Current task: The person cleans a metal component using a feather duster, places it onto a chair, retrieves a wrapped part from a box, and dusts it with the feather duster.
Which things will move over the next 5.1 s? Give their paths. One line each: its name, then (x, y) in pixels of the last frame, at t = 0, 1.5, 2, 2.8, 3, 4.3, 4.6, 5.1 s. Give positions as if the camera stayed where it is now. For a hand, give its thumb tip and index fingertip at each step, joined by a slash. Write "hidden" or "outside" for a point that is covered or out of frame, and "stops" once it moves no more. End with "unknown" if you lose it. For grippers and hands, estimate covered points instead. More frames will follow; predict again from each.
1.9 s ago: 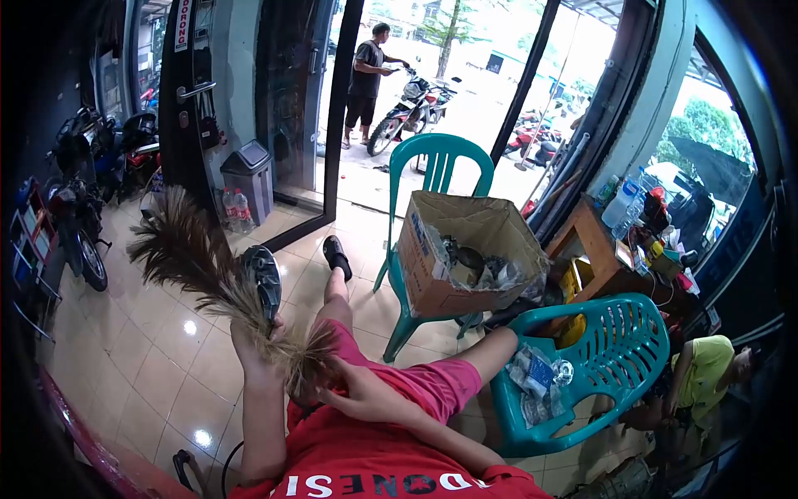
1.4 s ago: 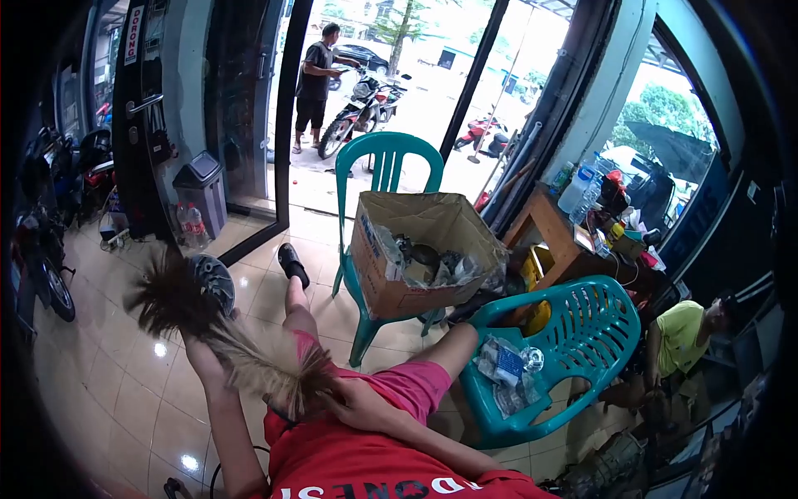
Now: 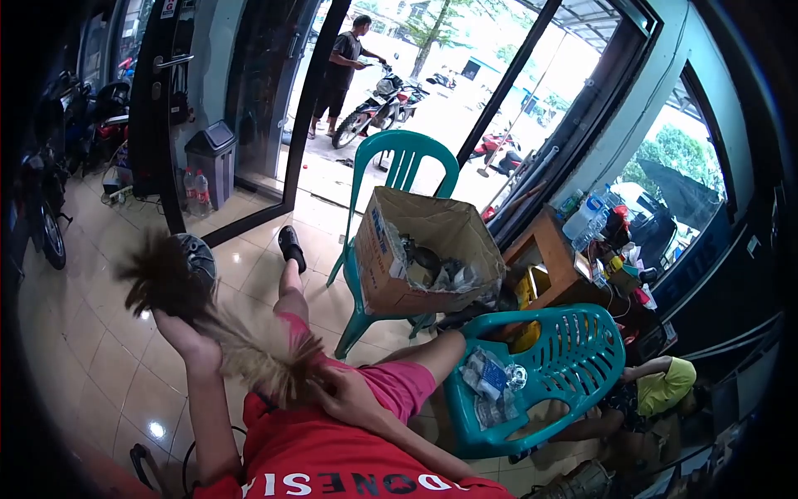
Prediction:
brown and cream feather duster: (224, 329) (257, 299) (234, 308) (248, 303) (238, 315) (233, 321) (233, 322) (259, 305)
round finned metal pulley disc: (190, 264) (176, 272) (175, 285) (177, 278) (174, 287) (177, 286) (177, 284) (189, 286)
right hand: (314, 380)/(316, 372) (323, 374)/(323, 363) (314, 379)/(316, 368) (316, 378)/(318, 365) (317, 378)/(319, 367) (317, 382)/(318, 368) (317, 381)/(317, 369) (335, 375)/(334, 363)

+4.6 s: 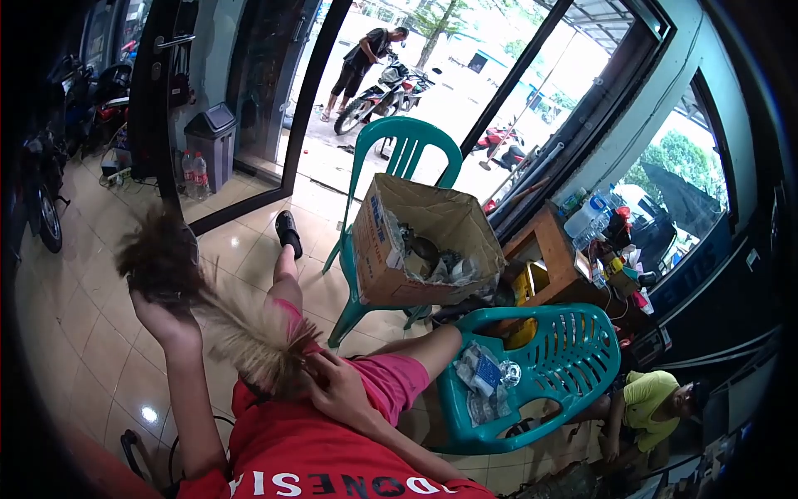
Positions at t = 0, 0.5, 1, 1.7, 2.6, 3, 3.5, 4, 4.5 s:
brown and cream feather duster: (222, 309) (249, 292) (373, 344) (384, 332) (355, 340) (351, 333) (355, 324) (370, 318) (331, 356)
round finned metal pulley disc: (166, 268) (178, 271) (340, 311) (333, 301) (313, 308) (308, 300) (303, 300) stops
left hand: (132, 277)/(148, 248) (143, 274)/(161, 250) (330, 290)/(346, 290) (305, 282)/(332, 280) (288, 274)/(310, 272) (294, 282)/(312, 283) (275, 271)/(314, 270) (278, 272)/(318, 265) (279, 269)/(322, 260)
right hand: (307, 374)/(307, 361) (326, 368)/(325, 355) (404, 409)/(405, 401) (401, 402)/(404, 397) (402, 408)/(398, 399) (392, 404)/(392, 392) (400, 398)/(402, 391) (411, 396)/(413, 393) (407, 405)/(408, 397)

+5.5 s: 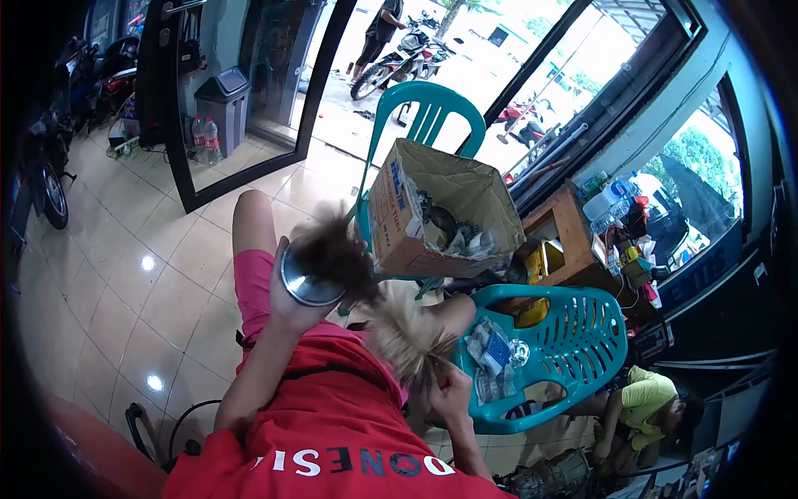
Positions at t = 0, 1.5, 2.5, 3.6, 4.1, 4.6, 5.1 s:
brown and cream feather duster: (377, 302) (392, 301) (383, 306) (357, 310) (348, 327) (385, 295) (358, 310)

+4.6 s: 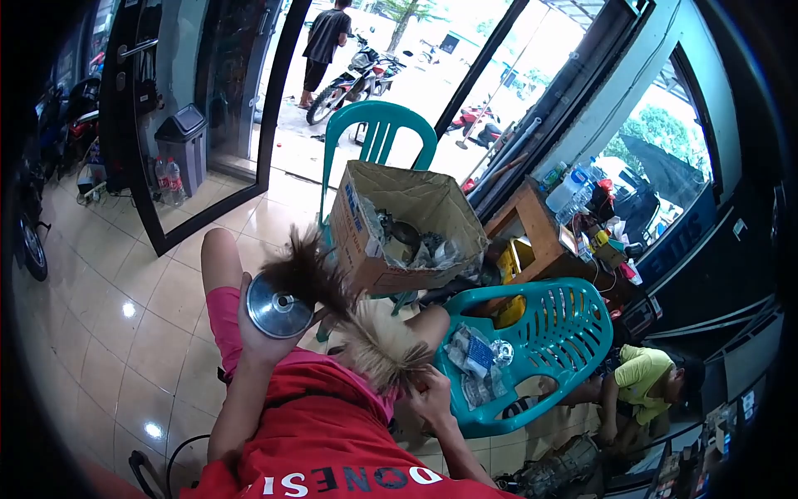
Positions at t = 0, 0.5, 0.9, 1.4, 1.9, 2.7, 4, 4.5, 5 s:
brown and cream feather duster: (352, 317) (328, 335) (347, 317) (333, 335) (321, 346) (354, 319) (320, 347) (356, 321) (320, 342)
left hand: (249, 275)/(293, 257) (250, 279)/(301, 257) (245, 277)/(293, 259) (252, 276)/(300, 257) (260, 272)/(305, 258) (251, 273)/(299, 259) (255, 279)/(298, 260) (249, 276)/(296, 261) (265, 274)/(311, 262)

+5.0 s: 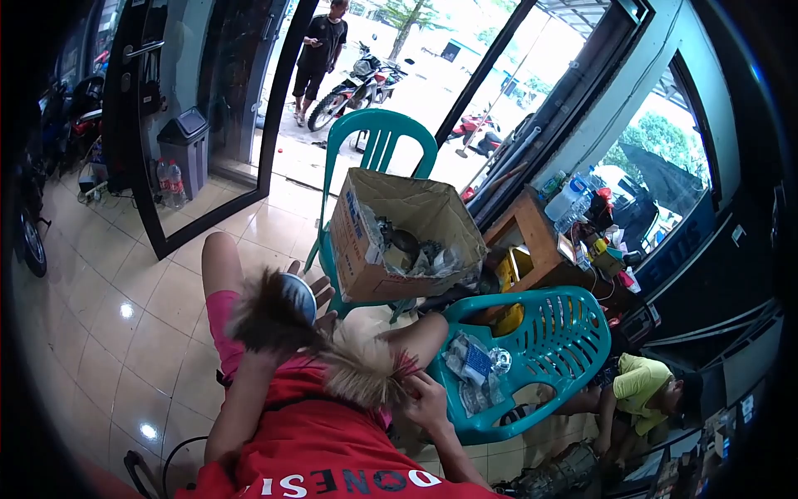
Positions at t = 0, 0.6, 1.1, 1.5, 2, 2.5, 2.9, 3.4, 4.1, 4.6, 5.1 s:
brown and cream feather duster: (319, 347) (321, 350) (317, 353) (335, 333) (317, 354) (350, 323) (317, 358) (350, 321) (318, 349) (352, 319) (339, 322)
left hand: (267, 278)/(312, 267) (252, 278)/(307, 263) (261, 272)/(311, 260) (252, 277)/(307, 264) (258, 277)/(306, 264) (253, 278)/(298, 264) (260, 275)/(311, 261) (258, 276)/(303, 263) (263, 268)/(311, 258) (246, 265)/(290, 248) (245, 264)/(295, 250)

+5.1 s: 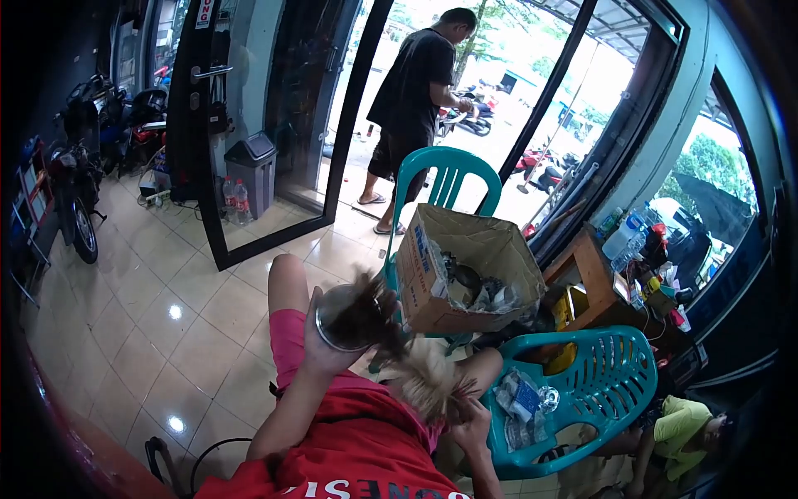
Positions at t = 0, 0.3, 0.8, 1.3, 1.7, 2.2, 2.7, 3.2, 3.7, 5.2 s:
brown and cream feather duster: (401, 349) (401, 346) (377, 370) (405, 348) (379, 368) (391, 359) (421, 335) (391, 362) (408, 347) (400, 337)
round finned metal pulley disc: (348, 318) (350, 320) (344, 316) (334, 320) (338, 315) (352, 331) (355, 328) (346, 326) (339, 332) (331, 327)
left hand: (321, 288)/(370, 279) (325, 290)/(373, 283) (316, 287)/(365, 275) (303, 291)/(356, 279) (309, 291)/(356, 275) (327, 299)/(373, 288) (327, 300)/(372, 292) (319, 297)/(366, 289) (311, 300)/(354, 292) (307, 307)/(340, 294)

